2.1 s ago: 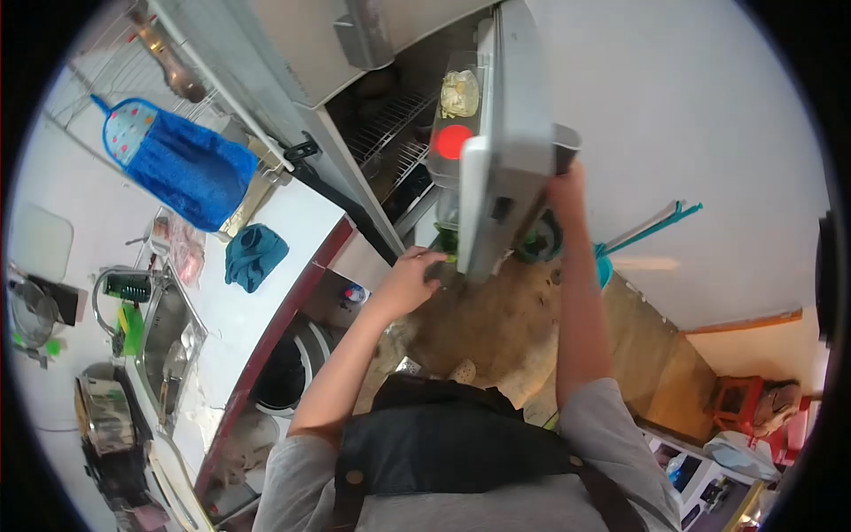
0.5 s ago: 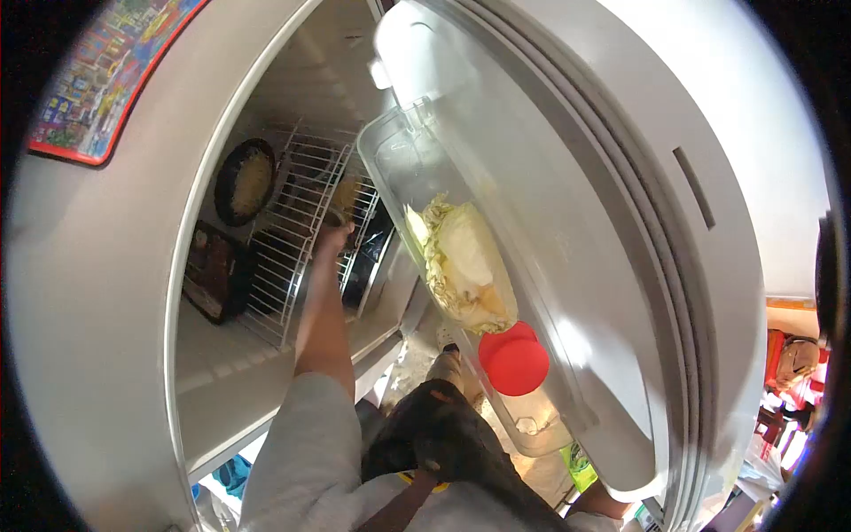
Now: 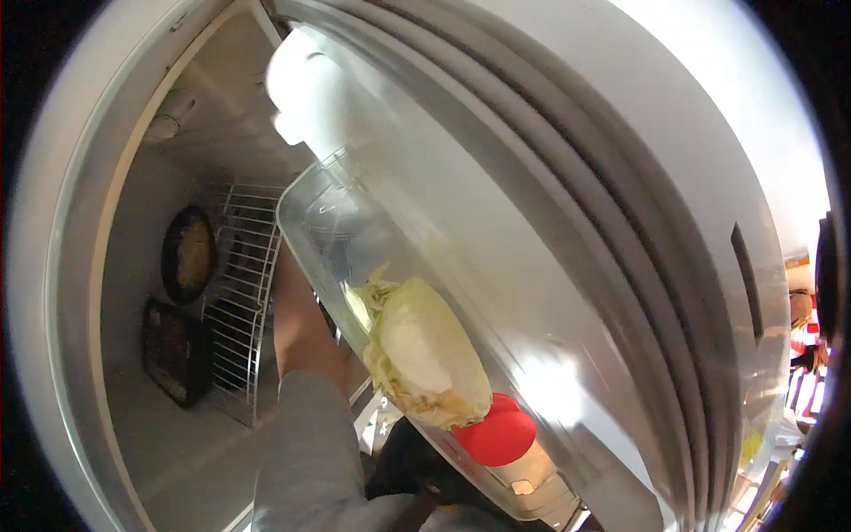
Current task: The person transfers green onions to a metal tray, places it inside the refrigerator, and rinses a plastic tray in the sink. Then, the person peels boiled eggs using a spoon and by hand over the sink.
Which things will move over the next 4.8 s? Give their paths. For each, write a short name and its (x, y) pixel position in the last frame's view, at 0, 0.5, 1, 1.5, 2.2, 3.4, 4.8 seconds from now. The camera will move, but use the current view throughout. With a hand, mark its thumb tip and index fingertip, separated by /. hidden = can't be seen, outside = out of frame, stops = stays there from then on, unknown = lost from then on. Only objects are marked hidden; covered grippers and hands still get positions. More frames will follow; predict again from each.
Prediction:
grey lower refrigerator door: (558, 266) (539, 271) (574, 263) (381, 494) outside stops
clear plastic tub of dark sauce: hidden hidden (346, 369) outside outside outside outside
round clear plastic lid: hidden hidden (335, 358) outside outside hidden outside
left hand: (293, 199)/(280, 201) (281, 239)/(268, 238) (331, 388)/(316, 374) outside outside outside outside
right hand: (534, 393)/(545, 380) (580, 439)/(593, 428) (644, 386)/(660, 363) outside outside outside outside

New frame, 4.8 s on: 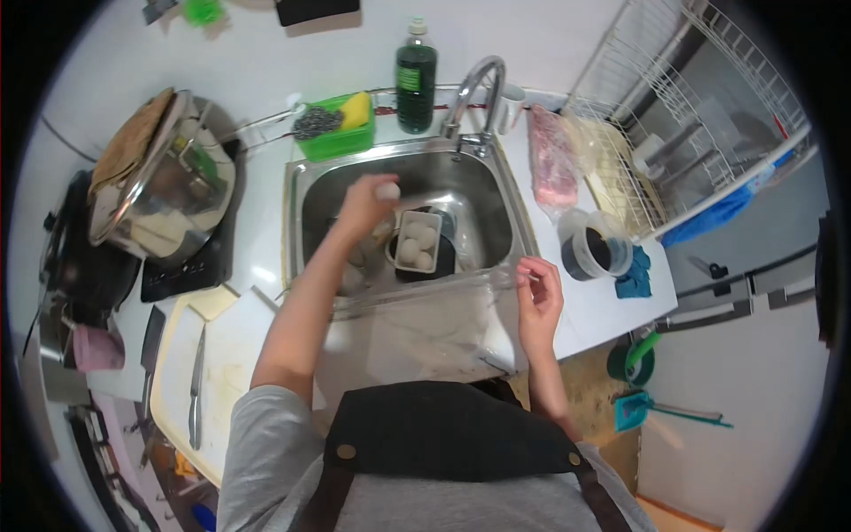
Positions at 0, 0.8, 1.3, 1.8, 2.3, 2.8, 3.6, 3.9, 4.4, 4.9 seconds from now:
white boiled egg: (387, 192) (347, 189) (436, 203) hidden hidden hidden hidden hidden hidden hidden
metal spoon: hidden hidden hidden hidden hidden hidden (517, 62) (513, 144) (474, 166) (438, 189)
left hand: (394, 200)/(394, 179) (336, 179)/(349, 179) (428, 195)/(440, 196) (445, 183)/(438, 184) (452, 193)/(449, 195) (441, 204)/(445, 198) (445, 166)/(452, 143) (448, 165)/(457, 167) (410, 198)/(420, 194) (445, 192)/(451, 177)
right hand: (521, 277)/(522, 263) (463, 184)/(466, 172) (442, 171)/(436, 176) (437, 184)/(422, 180) (434, 181)/(427, 181) (473, 175)/(474, 171) (531, 44)/(530, 53) (524, 133)/(514, 148) (406, 203)/(412, 200) (464, 168)/(464, 145)

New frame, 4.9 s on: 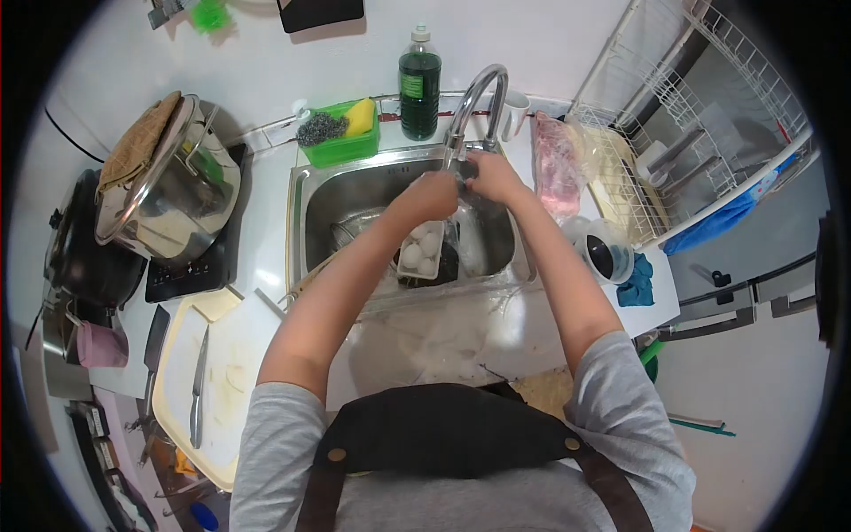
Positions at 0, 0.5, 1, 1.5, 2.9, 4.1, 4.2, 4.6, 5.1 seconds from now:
white boiled egg: hidden (454, 194) (452, 222) (471, 228) (453, 235) (441, 222) (452, 221) (453, 219) (445, 232)
metal spoon: (440, 199) (409, 218) (434, 203) (437, 232) (429, 227) (412, 191) (429, 202) (425, 224) (418, 230)
left hand: (447, 199)/(454, 185) (398, 234)/(402, 218) (418, 237)/(420, 214) (403, 268)/(421, 240) (402, 253)/(417, 229) (426, 225)/(422, 208) (407, 228)/(405, 206) (398, 253)/(406, 232) (396, 245)/(403, 229)
right hand: (467, 176)/(467, 153) (442, 184)/(442, 187) (462, 211)/(446, 198) (463, 235)/(460, 207) (447, 243)/(441, 214) (446, 229)/(440, 206) (455, 226)/(450, 202) (448, 228)/(444, 201) (441, 240)/(436, 210)

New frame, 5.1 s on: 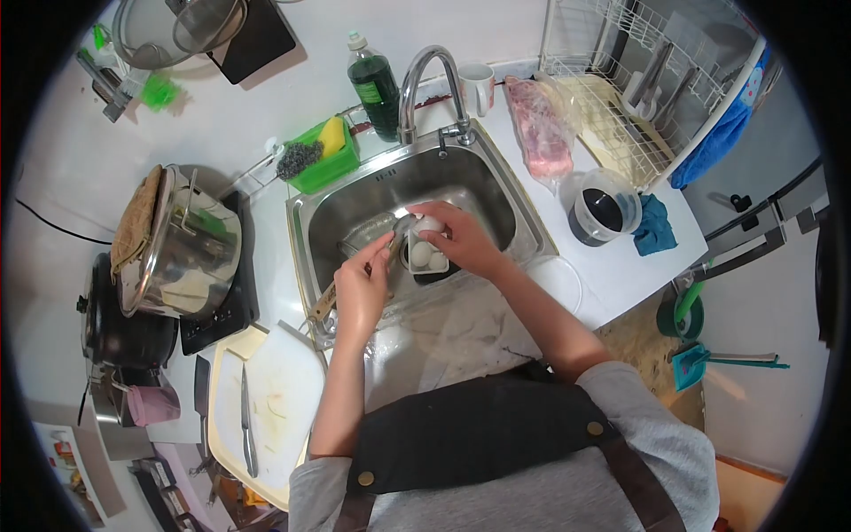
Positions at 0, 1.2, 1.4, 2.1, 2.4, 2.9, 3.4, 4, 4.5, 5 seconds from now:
white boiled egg: (428, 226) (424, 235) (412, 228) (409, 233) (408, 235) (402, 232) (431, 217) (426, 225) (425, 229) (428, 247)
metal spoon: (402, 231) (395, 215) (371, 202) (386, 201) (383, 201) (375, 203) (401, 230) (409, 234) (404, 237) (416, 231)
left hand: (384, 252)/(387, 235) (414, 237)/(417, 251) (418, 235)/(413, 228) (424, 247)/(410, 226) (424, 247)/(413, 226) (418, 241)/(404, 223) (384, 266)/(387, 245) (395, 275)/(395, 255) (392, 253)/(395, 242) (404, 252)/(406, 246)
right hand: (426, 236)/(412, 208) (427, 250)/(427, 199) (422, 245)/(415, 213) (423, 228)/(413, 217) (424, 226)/(413, 218) (426, 227)/(416, 223) (443, 206)/(428, 198) (437, 211)/(421, 208) (439, 210)/(421, 213) (437, 230)/(435, 208)

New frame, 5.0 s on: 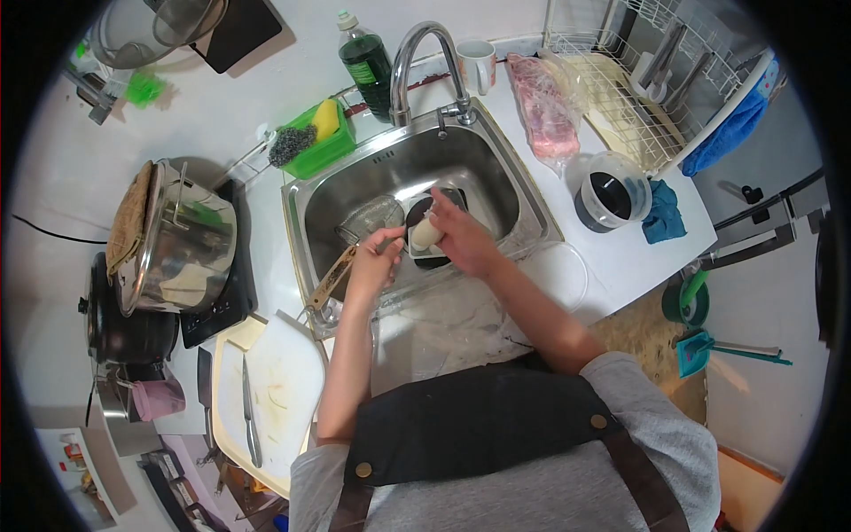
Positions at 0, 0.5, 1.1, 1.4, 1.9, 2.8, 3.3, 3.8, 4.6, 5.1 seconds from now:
white boiled egg: (427, 233) (432, 214) (433, 210) (430, 214) (429, 224) (441, 232) (436, 229) (429, 246) (411, 221) (436, 214)
metal spoon: (414, 217) (394, 189) (405, 233) (404, 232) (408, 232) (414, 222) (423, 232) (430, 238) (390, 187) (392, 226)
left hand: (401, 239)/(404, 232) (426, 222)/(419, 200) (399, 276)/(393, 255) (399, 276)/(394, 253) (389, 268)/(391, 247) (398, 252)/(402, 239) (396, 267)/(400, 249) (402, 256)/(411, 247) (434, 228)/(412, 208) (376, 263)/(374, 241)
right hand: (435, 215)/(434, 192) (440, 209)/(423, 196) (451, 198)/(435, 190) (445, 202)/(427, 192) (435, 202)/(416, 208) (451, 212)/(438, 204) (438, 206)/(419, 208) (425, 224)/(416, 230) (434, 189)/(411, 190) (446, 198)/(431, 196)

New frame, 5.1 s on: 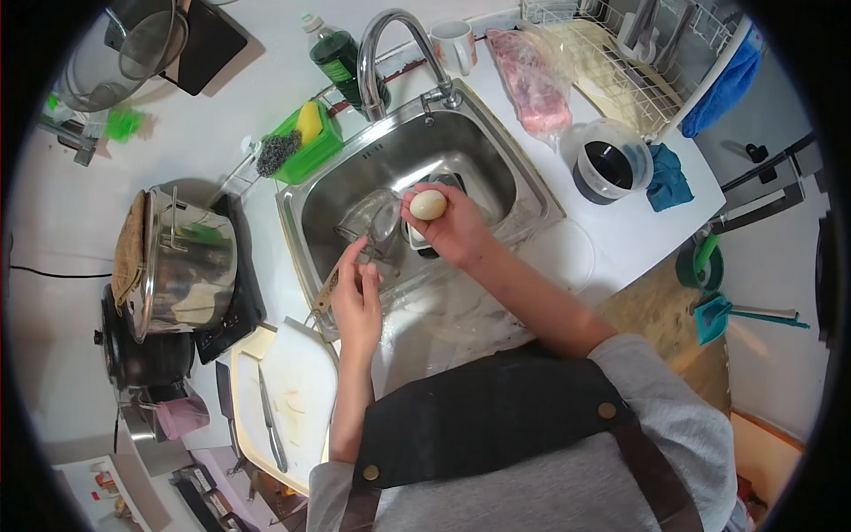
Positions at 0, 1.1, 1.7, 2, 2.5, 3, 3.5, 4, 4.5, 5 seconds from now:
white boiled egg: (427, 205) (428, 216) (419, 213) (428, 213) (424, 223) (428, 210) (436, 220) (431, 228) (429, 245) (415, 216)
metal spoon: (382, 223) (401, 231) (389, 192) (395, 215) (396, 198) (385, 208) (409, 238) (421, 236) (403, 210) (386, 186)
left hand: (369, 263)/(365, 241) (384, 273)/(384, 252) (426, 236)/(397, 208) (393, 252)/(384, 230) (436, 244)/(410, 222) (376, 254)/(373, 228) (384, 281)/(388, 257) (392, 277)/(399, 252) (404, 249)/(410, 241) (433, 230)/(409, 208)
right hand: (435, 187)/(419, 187) (430, 194)/(414, 199) (433, 187)/(402, 185) (443, 185)/(417, 188) (436, 173)/(401, 173) (442, 177)/(416, 184) (444, 177)/(417, 192) (430, 186)/(406, 210) (422, 209)/(410, 225) (427, 169)/(395, 181)

